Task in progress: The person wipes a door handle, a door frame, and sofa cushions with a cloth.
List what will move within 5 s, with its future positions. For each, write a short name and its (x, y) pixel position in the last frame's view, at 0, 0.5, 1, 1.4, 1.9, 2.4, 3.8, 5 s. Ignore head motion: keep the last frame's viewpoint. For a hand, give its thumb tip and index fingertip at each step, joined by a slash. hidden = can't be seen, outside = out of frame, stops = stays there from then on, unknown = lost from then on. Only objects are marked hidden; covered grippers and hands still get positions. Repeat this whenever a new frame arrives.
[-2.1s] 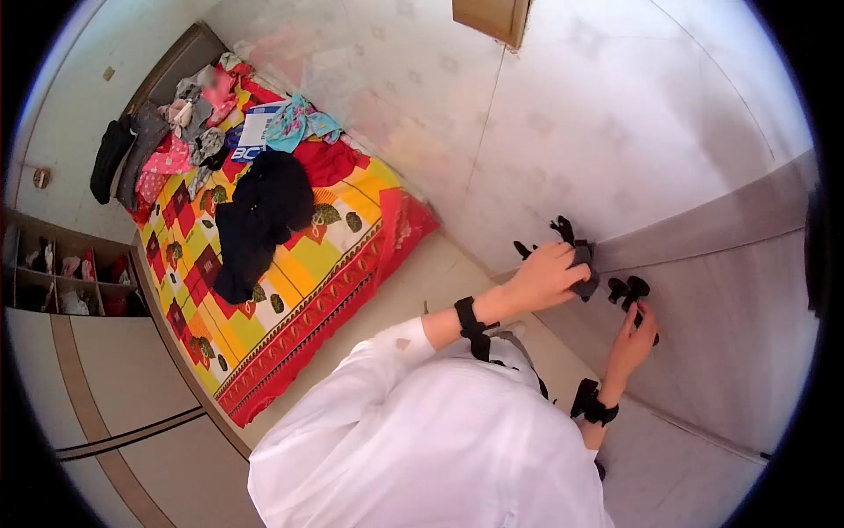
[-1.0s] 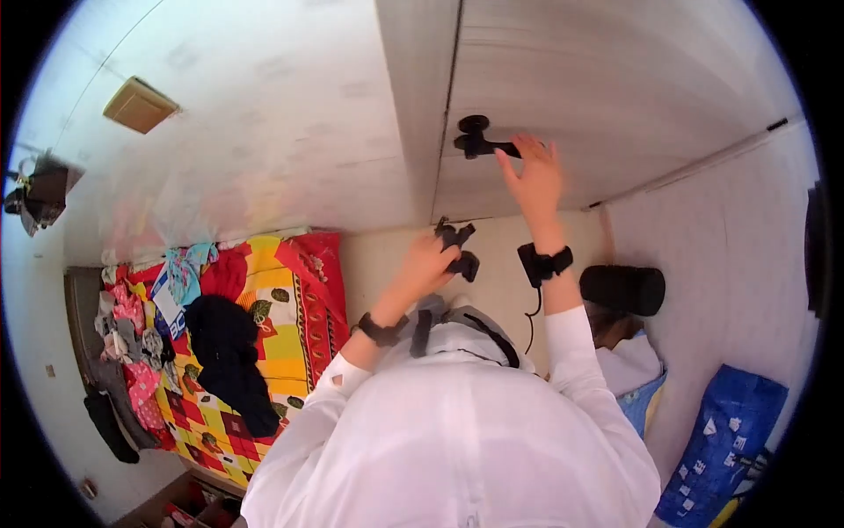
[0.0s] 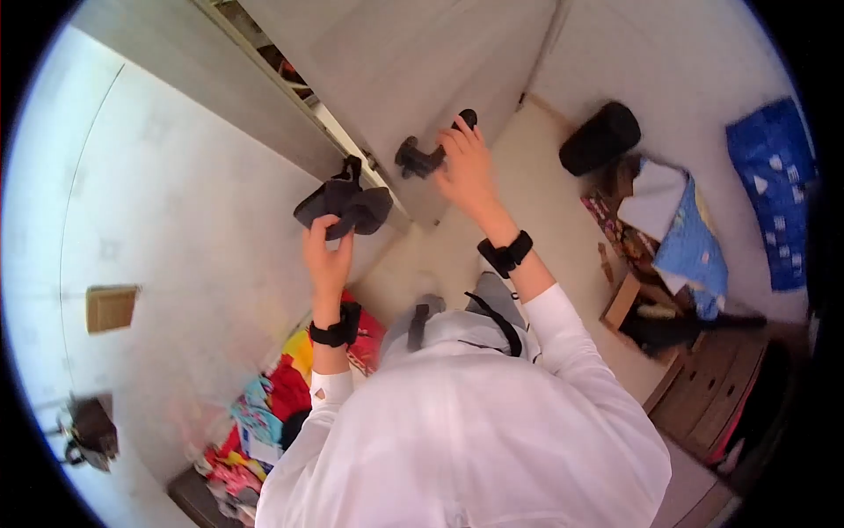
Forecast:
dark grey cloth: (346, 205) (401, 164) (475, 239) (508, 270) (521, 291) (524, 286) (503, 250) (517, 254)
grey wood-grain door with black lever handles: (415, 66) (479, 90) (716, 134) stops
left hand: (348, 225)/(335, 218) (411, 192)/(399, 175) (473, 261)/(470, 246) (508, 289)/(508, 276) (515, 305)/(517, 290) (491, 281)/(497, 270) (482, 239)/(490, 232) (499, 251)/(510, 246)
right hand: (446, 161)/(442, 140) (505, 206)/(509, 173) (542, 250)/(569, 224) (510, 305)/(523, 285) (536, 306)/(544, 291) (533, 305)/(549, 290) (512, 269)/(528, 265) (522, 270)/(534, 266)

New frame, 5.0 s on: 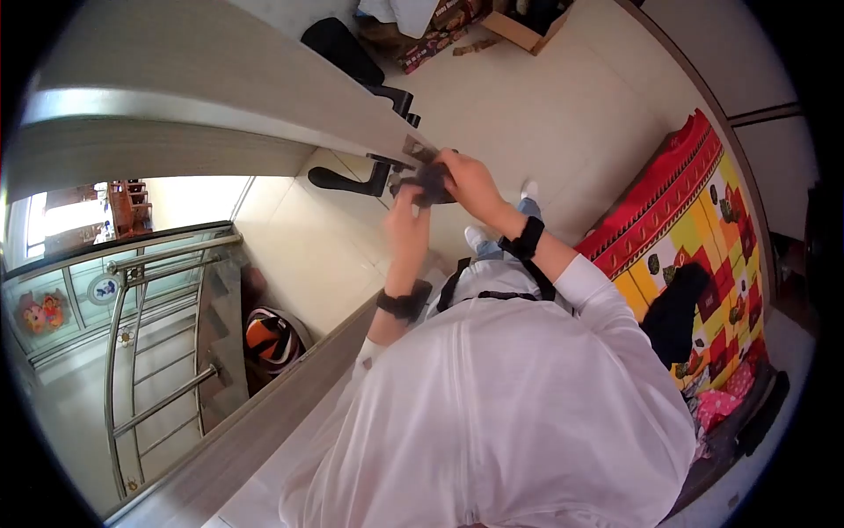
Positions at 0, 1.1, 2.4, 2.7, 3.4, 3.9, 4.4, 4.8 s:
dark grey cloth: (429, 183) (467, 72) (444, 50) (441, 43) (450, 46) (432, 44) (434, 46) (422, 48)
left hand: (425, 204)/(419, 192) (472, 95)/(462, 83) (425, 71)/(420, 65) (423, 75)/(420, 66) (428, 77)/(425, 68) (411, 75)/(406, 68) (412, 69)/(407, 65) (406, 71)/(400, 69)
right hand: (446, 177)/(441, 164) (477, 64)/(471, 53) (463, 48)/(464, 36) (458, 38)/(457, 22) (467, 46)/(468, 31) (439, 44)/(440, 26) (449, 49)/(454, 21) (435, 47)/(441, 20)

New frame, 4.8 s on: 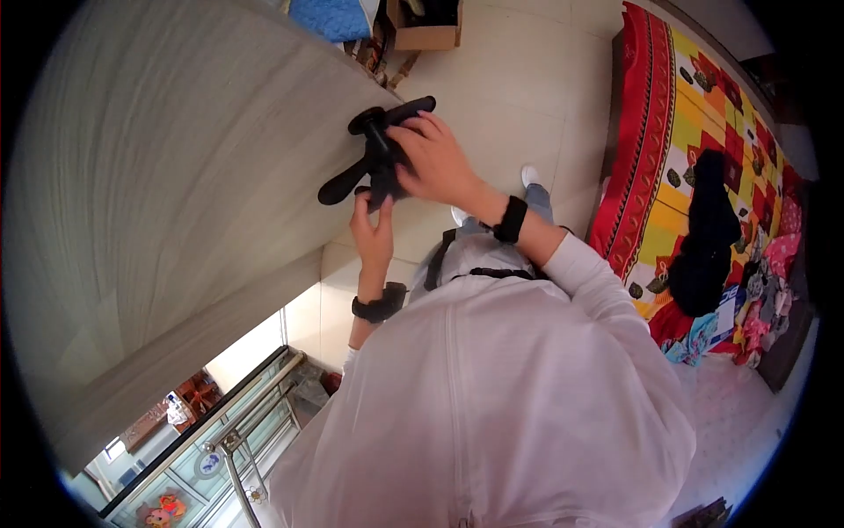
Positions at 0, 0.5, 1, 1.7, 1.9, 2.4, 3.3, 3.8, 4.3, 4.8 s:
dark grey cloth: (389, 169) (379, 168) (392, 168) (379, 177) (375, 178) (377, 178) (394, 167) (391, 166) (394, 154) (424, 145)
left hand: (388, 198)/(379, 197) (384, 197)/(378, 195) (381, 194)/(371, 188) (324, 176)/(342, 161) (322, 173)/(343, 157) (321, 172)/(344, 155) (350, 183)/(367, 169) (352, 179)/(358, 174) (377, 159)/(384, 166) (431, 179)/(424, 184)
right hand: (404, 165)/(392, 133) (395, 162)/(379, 133) (404, 150)/(391, 119) (397, 156)/(386, 127) (390, 152)/(380, 121) (387, 152)/(379, 127) (397, 141)/(396, 106) (387, 128)/(400, 116) (400, 122)/(411, 121) (424, 123)/(430, 118)

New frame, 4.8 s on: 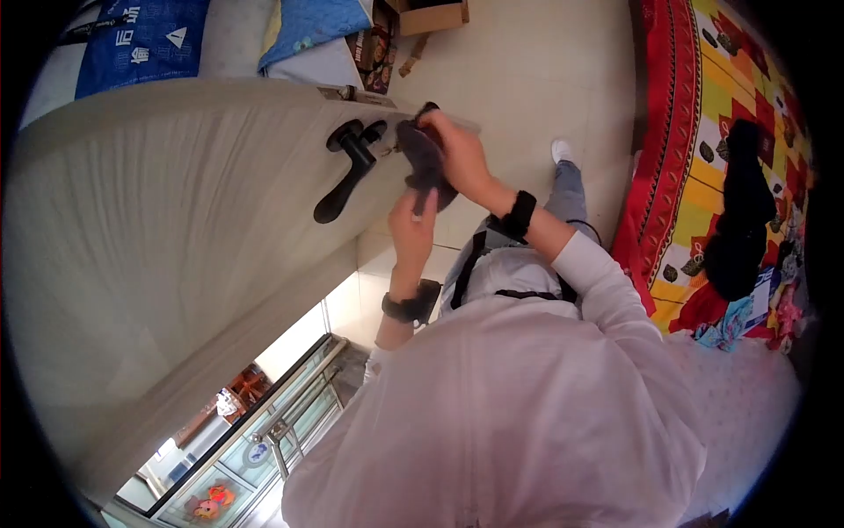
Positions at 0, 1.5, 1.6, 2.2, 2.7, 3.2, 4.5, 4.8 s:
dark grey cloth: (423, 158) (398, 167) (396, 165) (400, 135) (409, 133) (362, 203) (348, 338) (341, 358)
grey wood-grain door with black lever handles: (178, 231) (178, 231) (178, 231) (177, 252) (178, 250) (162, 258) (212, 359) (214, 379)
left hand: (435, 193)/(429, 197) (369, 149)/(363, 148) (364, 148)/(361, 145) (373, 121)/(382, 119) (401, 125)/(405, 130) (364, 206)/(363, 209) (345, 342)/(342, 335) (334, 355)/(335, 349)
right hand: (419, 136)/(426, 128) (419, 161)/(428, 162) (416, 154)/(426, 156) (356, 159)/(331, 151) (354, 130)/(321, 134) (336, 175)/(311, 160) (415, 356)/(418, 366) (425, 405)/(435, 421)

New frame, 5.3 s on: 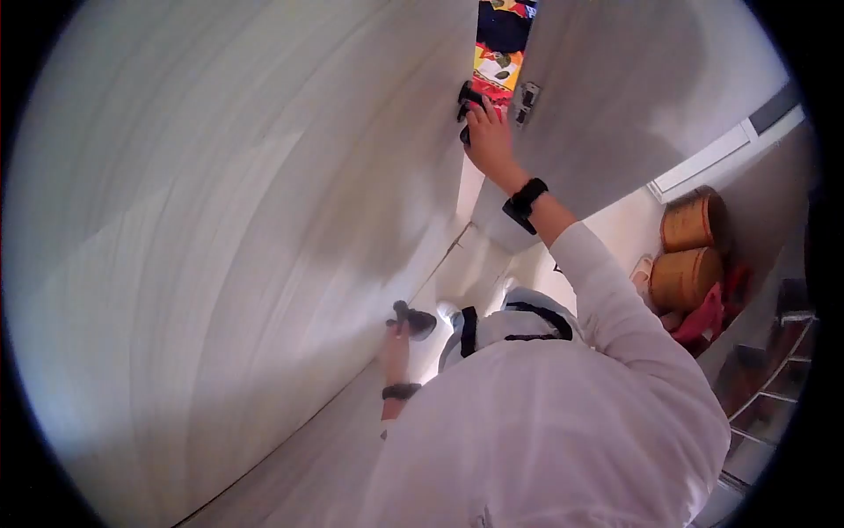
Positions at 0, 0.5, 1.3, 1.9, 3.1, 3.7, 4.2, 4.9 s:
dark grey cloth: (413, 319) (456, 312) (481, 295) (483, 190) (499, 177) (483, 204) (504, 170) (461, 237)
grey wood-grain door with black lever handles: (237, 218) (298, 193) (347, 217) (314, 146) stops
left hand: (405, 324)/(403, 330) (449, 316)/(442, 322) (483, 302)/(471, 299) (505, 204)/(492, 202) (508, 163)/(498, 155) (495, 153)/(496, 165) (517, 169)/(497, 156) (443, 255)/(434, 245)
right hand: (470, 137)/(470, 114) (514, 171)/(514, 145) (515, 174)/(516, 152) (494, 220)/(495, 212) (476, 192)/(463, 190) (470, 204)/(461, 208) (488, 182)/(478, 184) (462, 244)/(467, 243)

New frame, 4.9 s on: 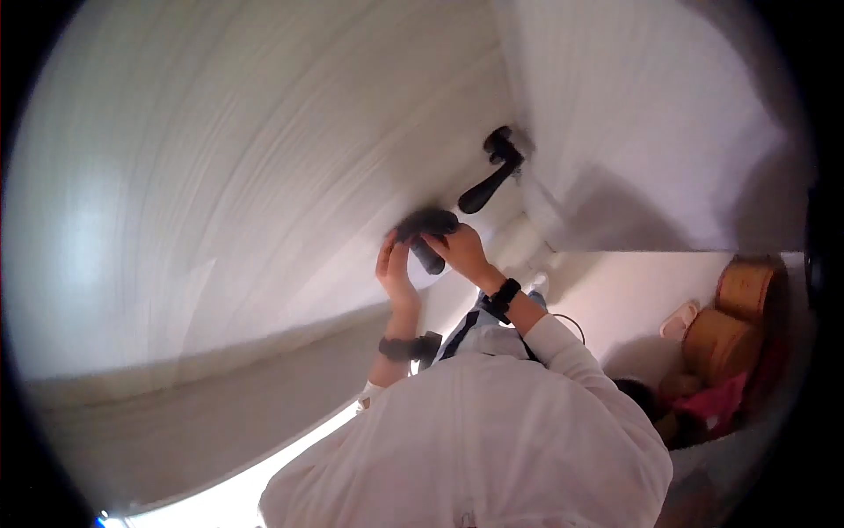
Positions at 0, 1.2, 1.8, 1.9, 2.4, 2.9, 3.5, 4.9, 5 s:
dark grey cloth: (427, 231) (406, 255) (465, 238) (498, 203) (528, 217) (457, 279) (448, 355) (426, 408) (429, 408)
left hand: (399, 244)/(397, 232) (396, 283)/(404, 280) (476, 252)/(471, 254) (511, 215)/(504, 218) (542, 230)/(533, 235) (475, 289)/(465, 293) (461, 374)/(454, 373) (426, 414)/(420, 409) (428, 413)/(423, 408)
right hand: (425, 238)/(436, 237) (415, 256)/(417, 248) (488, 231)/(484, 219) (524, 199)/(520, 186) (547, 213)/(548, 205) (482, 274)/(480, 268) (465, 353)/(436, 337) (433, 410)/(421, 409) (436, 412)/(423, 411)

